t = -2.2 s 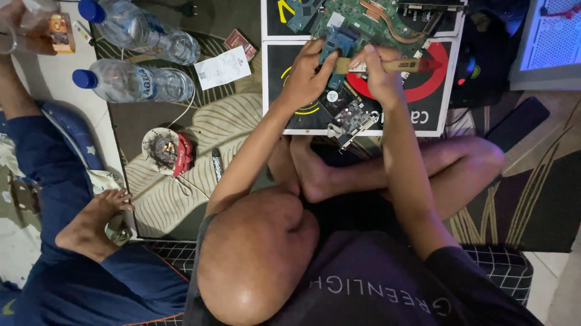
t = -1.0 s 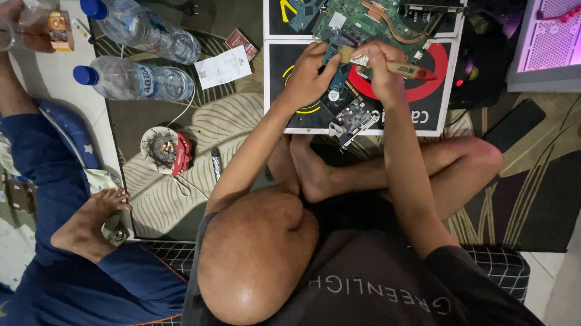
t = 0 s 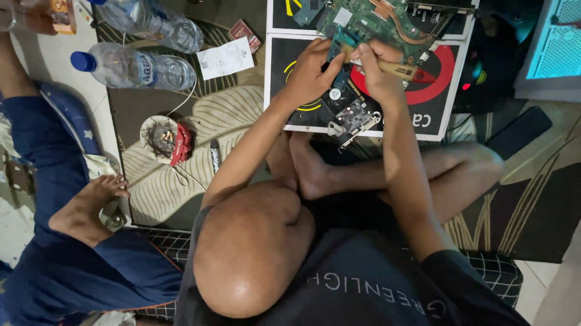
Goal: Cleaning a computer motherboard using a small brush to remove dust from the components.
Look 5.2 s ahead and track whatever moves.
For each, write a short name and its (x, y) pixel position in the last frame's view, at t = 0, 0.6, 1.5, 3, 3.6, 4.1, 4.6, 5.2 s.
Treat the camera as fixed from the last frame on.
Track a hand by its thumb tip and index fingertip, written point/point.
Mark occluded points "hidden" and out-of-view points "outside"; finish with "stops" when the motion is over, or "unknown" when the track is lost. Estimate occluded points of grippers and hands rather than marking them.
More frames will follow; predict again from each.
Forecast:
wooden paintbrush with red-tipped handle: (388, 67) (393, 66) (396, 62) (396, 59) (336, 174) (324, 158) (324, 161) (426, 63)
right hand: (362, 47)/(354, 58) (366, 47)/(357, 55) (379, 43)/(364, 57) (376, 46)/(359, 62) (339, 180)/(321, 171) (323, 162)/(315, 150) (323, 164)/(316, 148) (424, 42)/(391, 54)

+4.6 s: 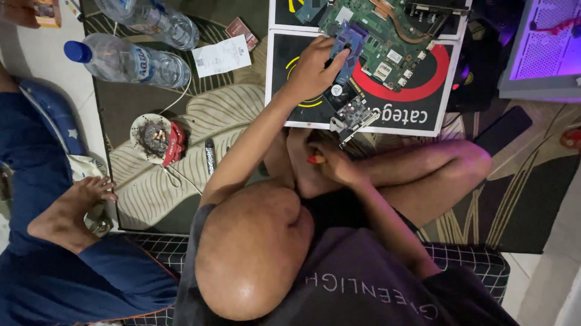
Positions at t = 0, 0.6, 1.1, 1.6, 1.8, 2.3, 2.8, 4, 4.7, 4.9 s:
wooden paintbrush with red-tipped handle: (319, 158) (421, 59) (393, 65) (393, 65) (394, 64) (396, 59) (393, 65) (392, 63) (392, 61) (390, 65)
right hand: (318, 160)/(310, 145) (421, 38)/(387, 51) (380, 47)/(365, 60) (379, 48)/(364, 62) (379, 49)/(363, 64) (388, 44)/(366, 60) (379, 48)/(364, 58) (376, 50)/(367, 46) (377, 47)/(366, 47) (371, 56)/(358, 55)

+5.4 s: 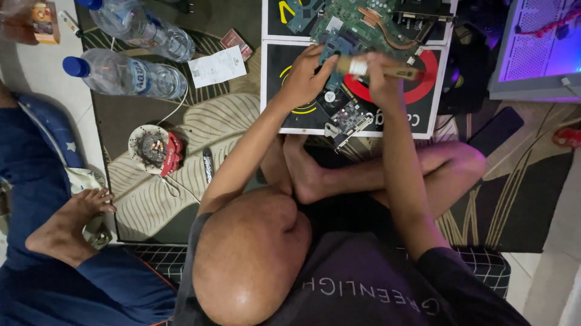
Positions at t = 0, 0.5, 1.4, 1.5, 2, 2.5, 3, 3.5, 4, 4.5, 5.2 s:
right hand: (369, 62)/(357, 59) (376, 49)/(366, 48) (373, 42)/(358, 42) (359, 59)/(350, 60) (370, 47)/(355, 47) (374, 50)/(357, 54) (363, 57)/(352, 62) (366, 49)/(357, 61) (367, 47)/(353, 52) (357, 57)/(346, 62) (367, 53)/(354, 58)

